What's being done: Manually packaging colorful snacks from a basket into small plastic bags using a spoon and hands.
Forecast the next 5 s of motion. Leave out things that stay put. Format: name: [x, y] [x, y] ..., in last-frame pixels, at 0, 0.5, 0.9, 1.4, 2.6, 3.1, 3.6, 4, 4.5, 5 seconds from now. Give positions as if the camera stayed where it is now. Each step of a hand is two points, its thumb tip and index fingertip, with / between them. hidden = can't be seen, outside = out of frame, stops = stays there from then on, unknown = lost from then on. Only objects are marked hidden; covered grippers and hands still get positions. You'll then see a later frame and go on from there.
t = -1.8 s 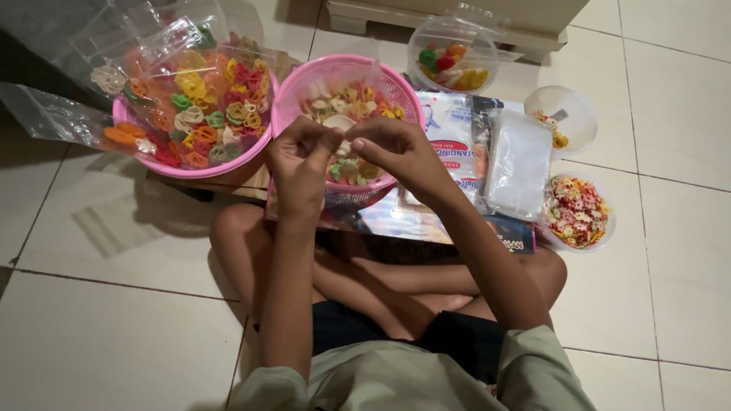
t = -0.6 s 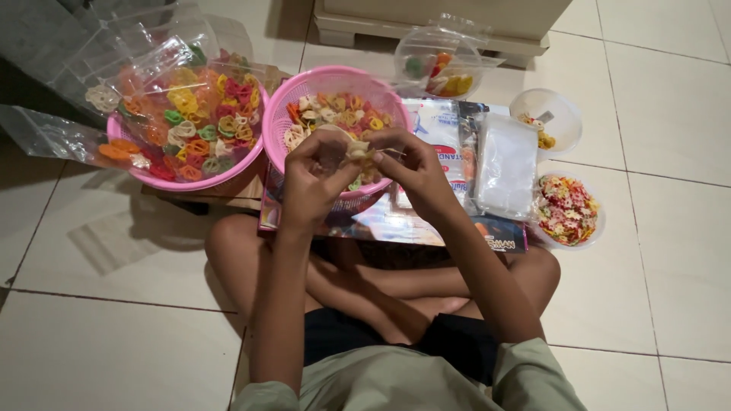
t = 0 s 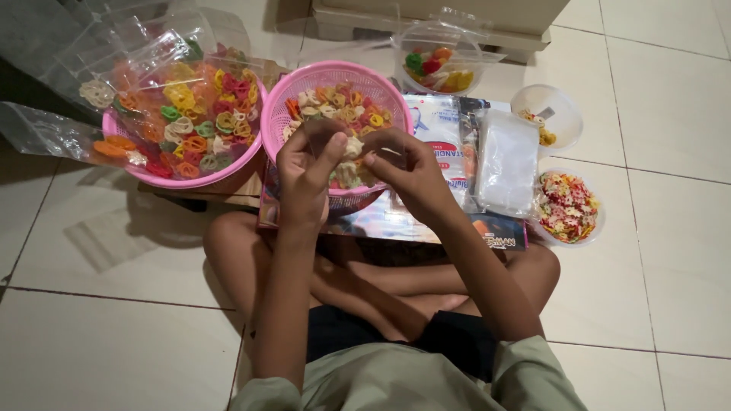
small clear plastic snack bag: [348, 103] [371, 115] [367, 128] [374, 116] [391, 96] [375, 99] [356, 125] [374, 108] [350, 102] [342, 95]
left hand: [348, 135]/[342, 126] [370, 171]/[356, 151] [372, 180]/[353, 147] [367, 166]/[354, 147] [383, 167]/[364, 142] [358, 145]/[353, 135] [358, 140]/[349, 137] [381, 156]/[363, 130] [375, 141]/[365, 136] [376, 140]/[360, 127]
right hand: [361, 161]/[359, 146] [356, 177]/[366, 154] [358, 193]/[363, 163] [363, 175]/[365, 153] [382, 142]/[383, 145] [377, 160]/[381, 147] [361, 181]/[368, 136] [372, 178]/[374, 158] [374, 165]/[378, 156] [384, 149]/[379, 140]

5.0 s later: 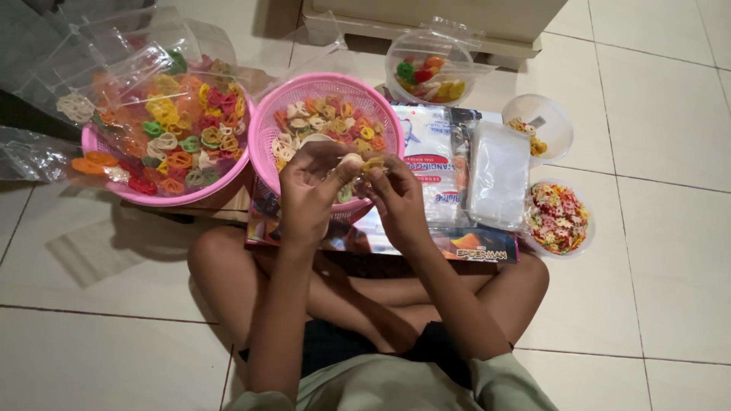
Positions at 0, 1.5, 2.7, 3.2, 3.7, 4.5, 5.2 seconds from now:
small clear plastic snack bag: [326, 114] [371, 122] [343, 183] [304, 187] [272, 190] [237, 187] [200, 207]
white plastic spoon: [318, 143] [318, 143] [318, 143] [318, 143] [318, 143] [328, 158] [316, 159]
left hand: [362, 162]/[345, 148] [356, 184]/[342, 166] [320, 183]/[311, 177] [271, 194]/[269, 148] [246, 188]/[247, 148] [214, 178]/[220, 160] [189, 198]/[188, 189]
right hand: [371, 169]/[366, 158] [366, 164]/[366, 161] [372, 165]/[371, 159] [327, 187]/[338, 194] [334, 199]/[341, 212] [369, 169]/[367, 147] [367, 165]/[357, 155]

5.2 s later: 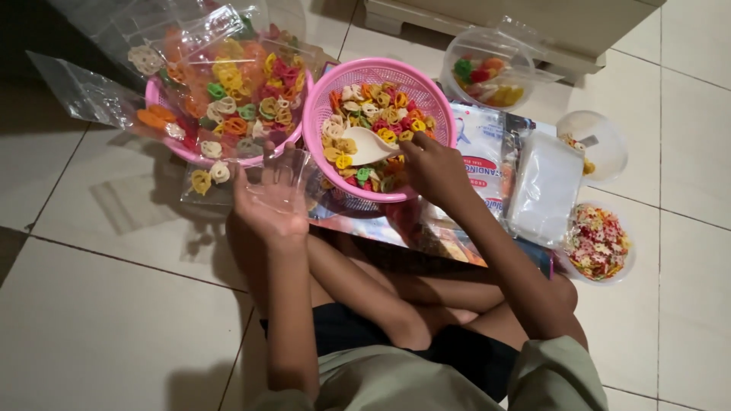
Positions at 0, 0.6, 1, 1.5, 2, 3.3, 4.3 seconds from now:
small clear plastic snack bag: [244, 177] [261, 170] [269, 171] [293, 168] [294, 166] [284, 147] [269, 161]
white plastic spoon: [371, 146] [394, 146] [413, 158] [396, 170] [394, 166] [385, 161] [401, 136]
pair of yellow snack pieces: hidden [371, 146] [385, 157] [369, 178] [344, 173] [324, 162] [291, 164]
left hand: [237, 166]/[235, 157] [246, 164]/[247, 148] [255, 166]/[252, 150] [280, 165]/[277, 147] [281, 165]/[281, 148] [270, 152]/[261, 116] [250, 158]/[248, 138]
right hand: [410, 160]/[402, 148] [442, 157]/[440, 153] [475, 169]/[468, 164] [461, 174]/[451, 172] [461, 166]/[444, 167] [476, 199]/[444, 170] [438, 144]/[424, 146]

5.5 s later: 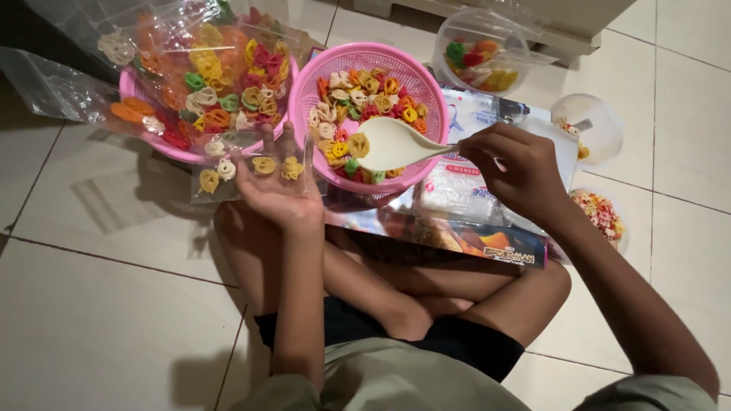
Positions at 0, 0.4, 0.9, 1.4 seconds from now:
small clear plastic snack bag: [252, 168] [268, 167] [280, 162] [291, 157]
white plastic spoon: [397, 144] [385, 163] [397, 156] [397, 147]
pair of yellow snack pieces: [278, 167] [292, 166] [305, 161] [311, 157]
single yellow snack piece: [359, 145] [343, 164] [355, 161] [353, 155]
left hand: [234, 165]/[233, 151] [253, 166]/[247, 147] [269, 162]/[258, 140] [281, 158]/[277, 131]
right hand: [470, 148]/[461, 150] [457, 163]/[447, 162] [457, 157]/[446, 141] [464, 154]/[465, 145]

